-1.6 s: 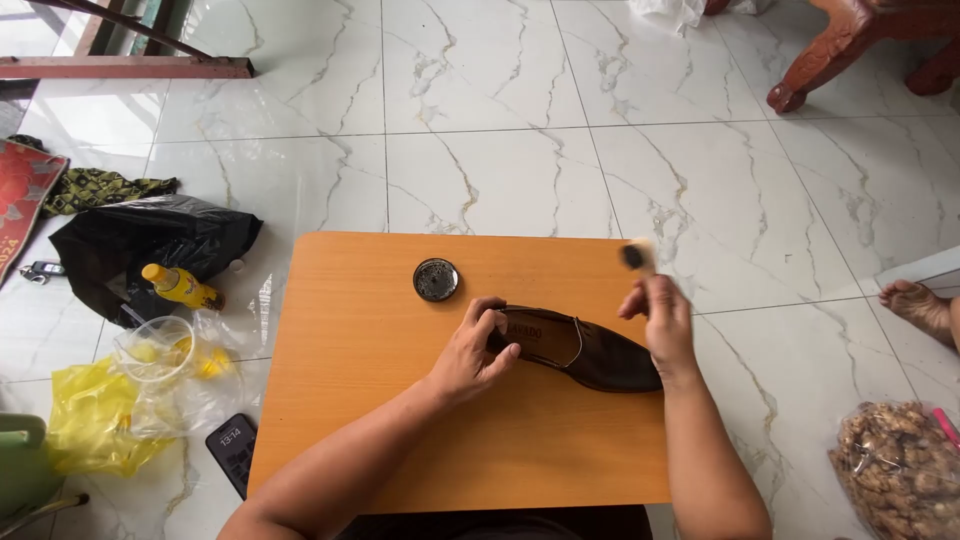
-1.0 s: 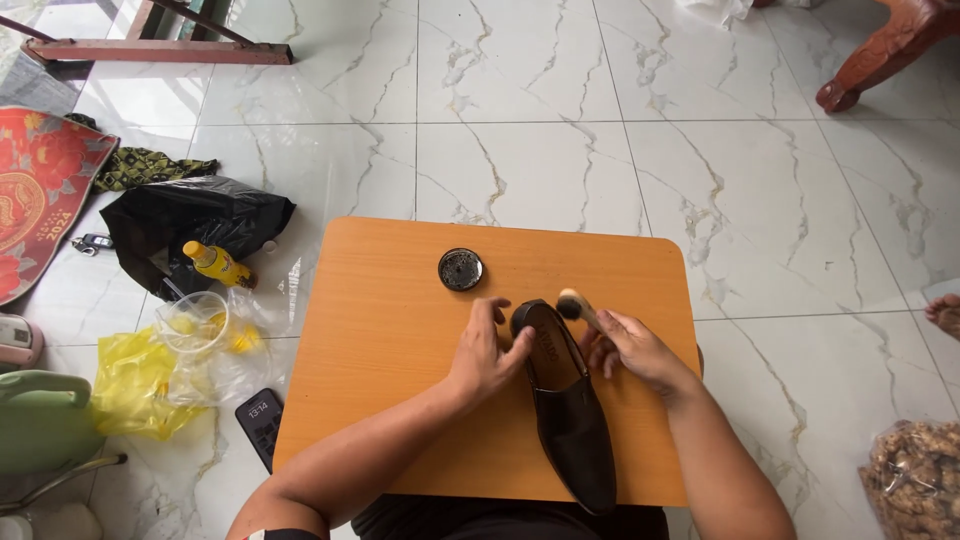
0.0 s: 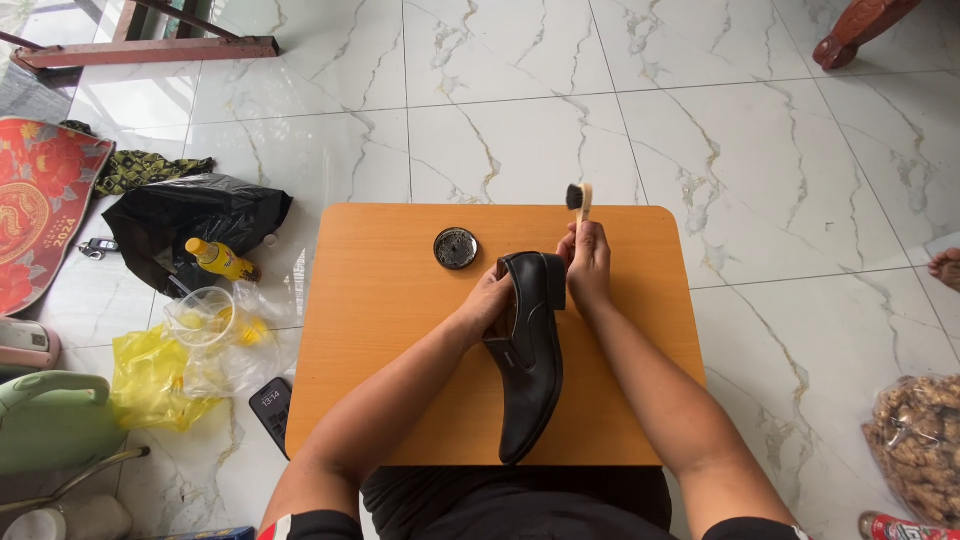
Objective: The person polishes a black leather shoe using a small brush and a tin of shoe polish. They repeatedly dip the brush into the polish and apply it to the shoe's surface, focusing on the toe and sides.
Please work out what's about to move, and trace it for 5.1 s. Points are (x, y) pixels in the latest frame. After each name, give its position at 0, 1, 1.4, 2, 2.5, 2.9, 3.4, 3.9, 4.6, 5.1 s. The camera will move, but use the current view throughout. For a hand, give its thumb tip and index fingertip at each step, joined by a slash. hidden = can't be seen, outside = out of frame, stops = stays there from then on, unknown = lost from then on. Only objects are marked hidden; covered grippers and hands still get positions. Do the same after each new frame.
black leather shoe: (531, 354) (536, 357) (536, 356) (539, 357) (540, 358) (540, 356) (542, 351) (544, 353) (546, 343) (553, 339)
small wooden shoe brush: (581, 206) (547, 223) stops
left hand: (520, 273)/(525, 272) (525, 273)/(532, 289) (525, 274)/(533, 289) (528, 275)/(533, 291) (528, 273)/(536, 288) (533, 275)/(538, 282) (533, 274)/(539, 276) (531, 278)/(538, 278) (524, 290)/(533, 283) (533, 287)/(542, 267)
right hand: (592, 223)/(571, 230) (557, 241)/(550, 242) (561, 238)/(554, 240) (561, 238)/(554, 241) (560, 238)/(553, 242) (561, 236)/(552, 240) (560, 239)/(551, 243) (563, 237)/(552, 239) stops

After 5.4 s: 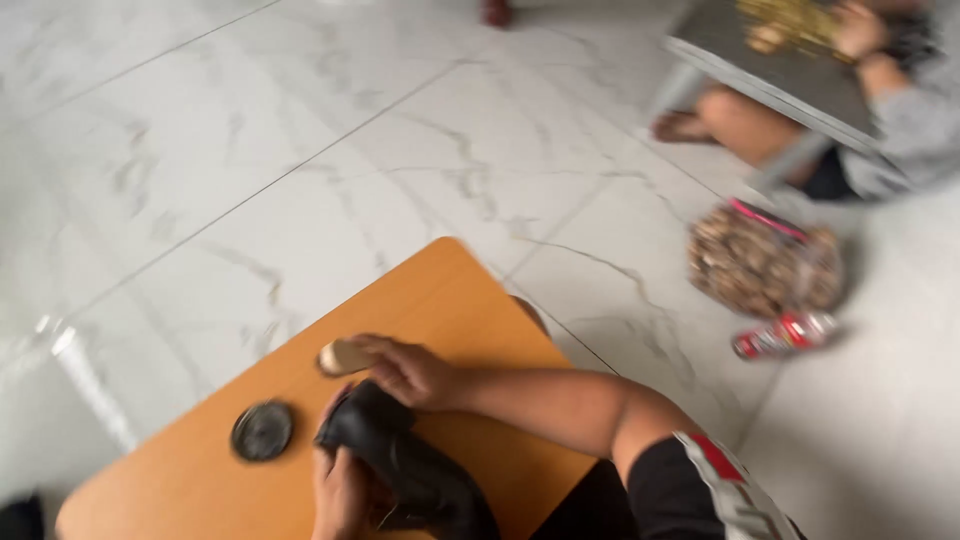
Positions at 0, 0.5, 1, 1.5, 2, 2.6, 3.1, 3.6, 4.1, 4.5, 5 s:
black leather shoe: (408, 465) (422, 479) (438, 478) (440, 481) (442, 480) (440, 476) (441, 476) (440, 479) (431, 478) (425, 486) (426, 485)
small wooden shoe brush: (348, 355) (358, 397) (373, 394) (373, 392) (378, 370) (380, 376) (376, 382) (380, 411) (378, 369) (375, 401) (383, 392)
left hand: (351, 434)/(347, 395) (339, 440)/(345, 435) (364, 433)/(356, 387) (358, 424)/(359, 392) (361, 425)/(362, 389) (367, 429)/(364, 388) (366, 434)/(364, 389) (367, 433)/(366, 386) (362, 428)/(358, 387) stops
right hand: (375, 375)/(356, 341) (374, 401)/(355, 378) (395, 401)/(385, 396) (397, 397)/(376, 385) (400, 365)/(379, 360) (408, 374)/(388, 364) (403, 393)/(379, 376) (405, 422)/(385, 411) (408, 377)/(382, 359) (405, 421)/(372, 404) (413, 403)/(385, 389)

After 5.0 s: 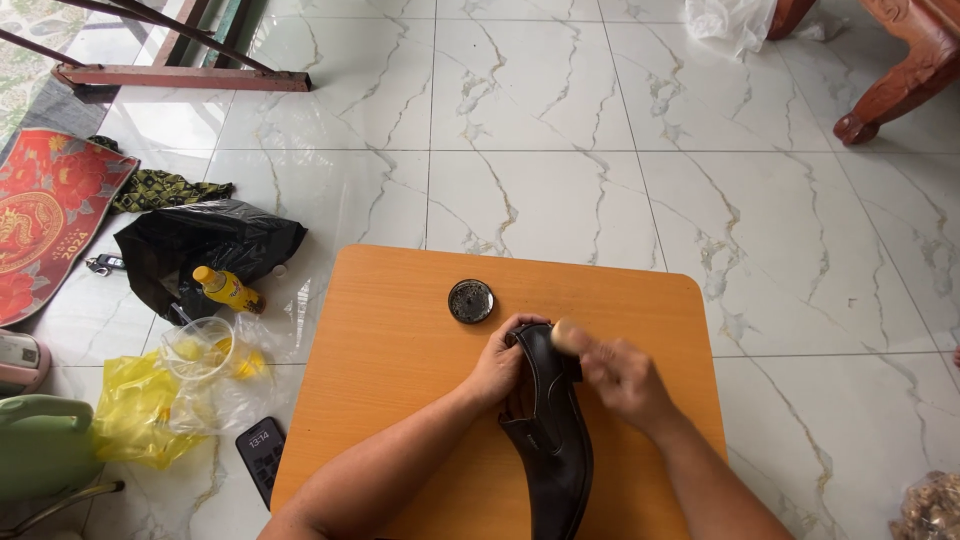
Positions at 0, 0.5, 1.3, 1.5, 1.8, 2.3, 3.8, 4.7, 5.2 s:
black leather shoe: (554, 430) (554, 429) (557, 429) (556, 428) (556, 429) (549, 426) (544, 429) (539, 441) (523, 439)
small wooden shoe brush: (570, 339) (575, 333) (566, 330) (564, 342) (554, 353) (563, 338) (553, 404) (560, 375) (558, 391)
left hand: (541, 340)/(551, 323) (543, 338)/(551, 321) (529, 331)/(545, 316) (527, 332)/(544, 317) (526, 331)/(543, 315) (523, 330)/(543, 314) (536, 350)/(540, 325) (533, 351)/(537, 328) (535, 352)/(535, 343)
right hand: (585, 365)/(574, 338) (587, 359)/(579, 327) (583, 357)/(568, 322) (577, 365)/(562, 338) (568, 375)/(554, 348) (570, 363)/(564, 329) (565, 423)/(552, 407) (573, 403)/(561, 379) (578, 412)/(564, 392)

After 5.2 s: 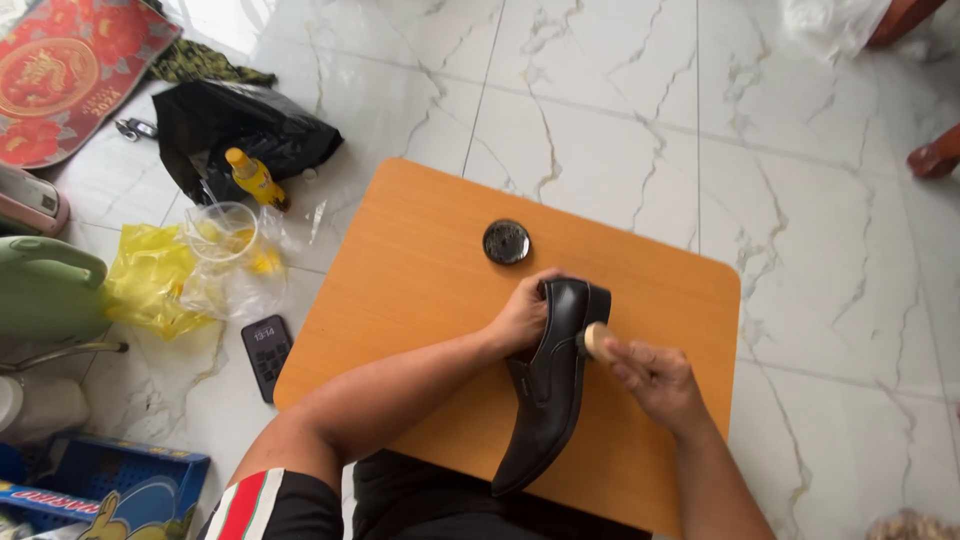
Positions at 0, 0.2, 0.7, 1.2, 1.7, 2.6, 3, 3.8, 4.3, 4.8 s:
black leather shoe: (552, 380) (569, 379) (563, 361) (545, 356) (564, 354) (564, 393) (568, 385) (557, 376) stops
small wooden shoe brush: (597, 342) (624, 314) (630, 281) (617, 330) (606, 324) (629, 286) (625, 284) (624, 287) (632, 282) (631, 284)
left hand: (584, 299)/(585, 290) (606, 308)/(606, 290) (605, 301)/(598, 282) (577, 311)/(579, 281) (604, 297)/(590, 298) (592, 312)/(570, 322) (570, 295)/(581, 273) (562, 294)/(591, 275) stops
right hand: (613, 367)/(604, 344) (633, 340)/(634, 311) (648, 302)/(638, 279) (627, 340)/(600, 302) (620, 326)/(600, 299) (640, 312)/(631, 276) (634, 310)/(630, 279) (638, 307)/(629, 280) stops

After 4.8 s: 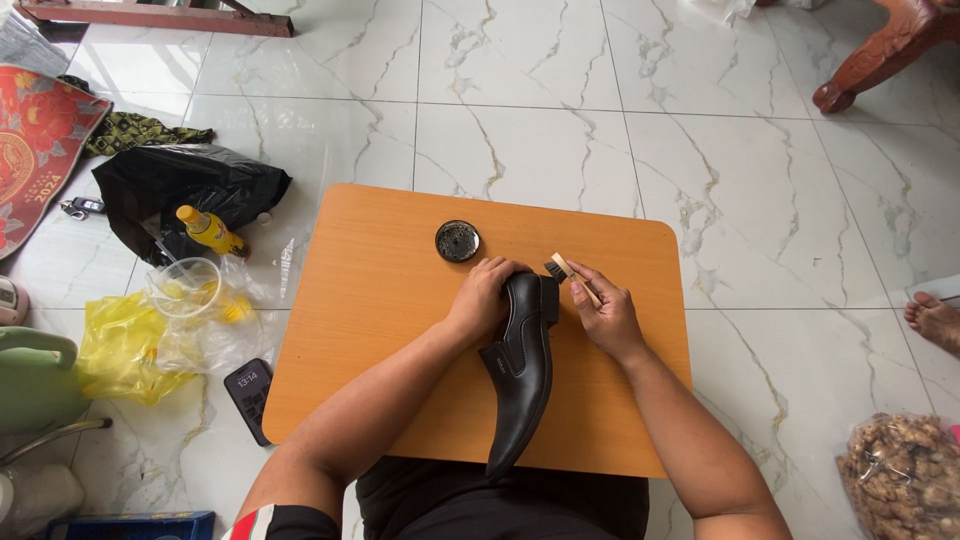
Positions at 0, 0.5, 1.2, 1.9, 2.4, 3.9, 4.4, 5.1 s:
small wooden shoe brush: (566, 272) (557, 274) (545, 326) (555, 315) (551, 359) (552, 300) (554, 311) (554, 324)
right hand: (575, 287)/(566, 266) (582, 293)/(564, 274) (559, 344)/(545, 322) (576, 314)/(558, 309) (562, 362)/(548, 356) (577, 298)/(558, 295) (582, 304)/(560, 303) (573, 317)/(556, 314)

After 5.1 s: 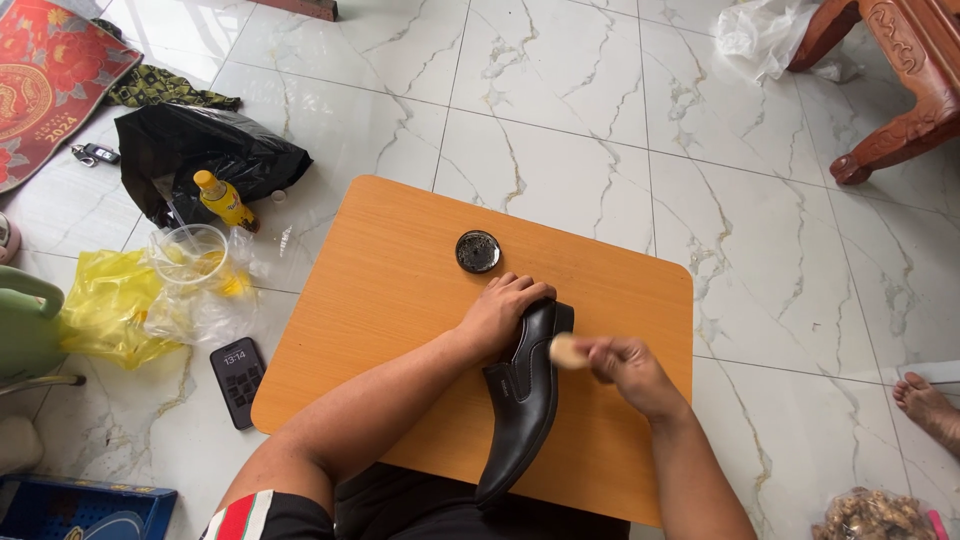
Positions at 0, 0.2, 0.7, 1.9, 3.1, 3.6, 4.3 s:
small wooden shoe brush: (570, 351) (575, 329) (569, 374) (575, 318) (575, 315) (570, 327) (551, 362)
right hand: (591, 347)/(573, 342) (600, 330)/(580, 320) (587, 373)/(571, 367) (569, 331)/(574, 297) (578, 328)/(576, 300) (573, 339)/(570, 314) (560, 373)/(548, 341)

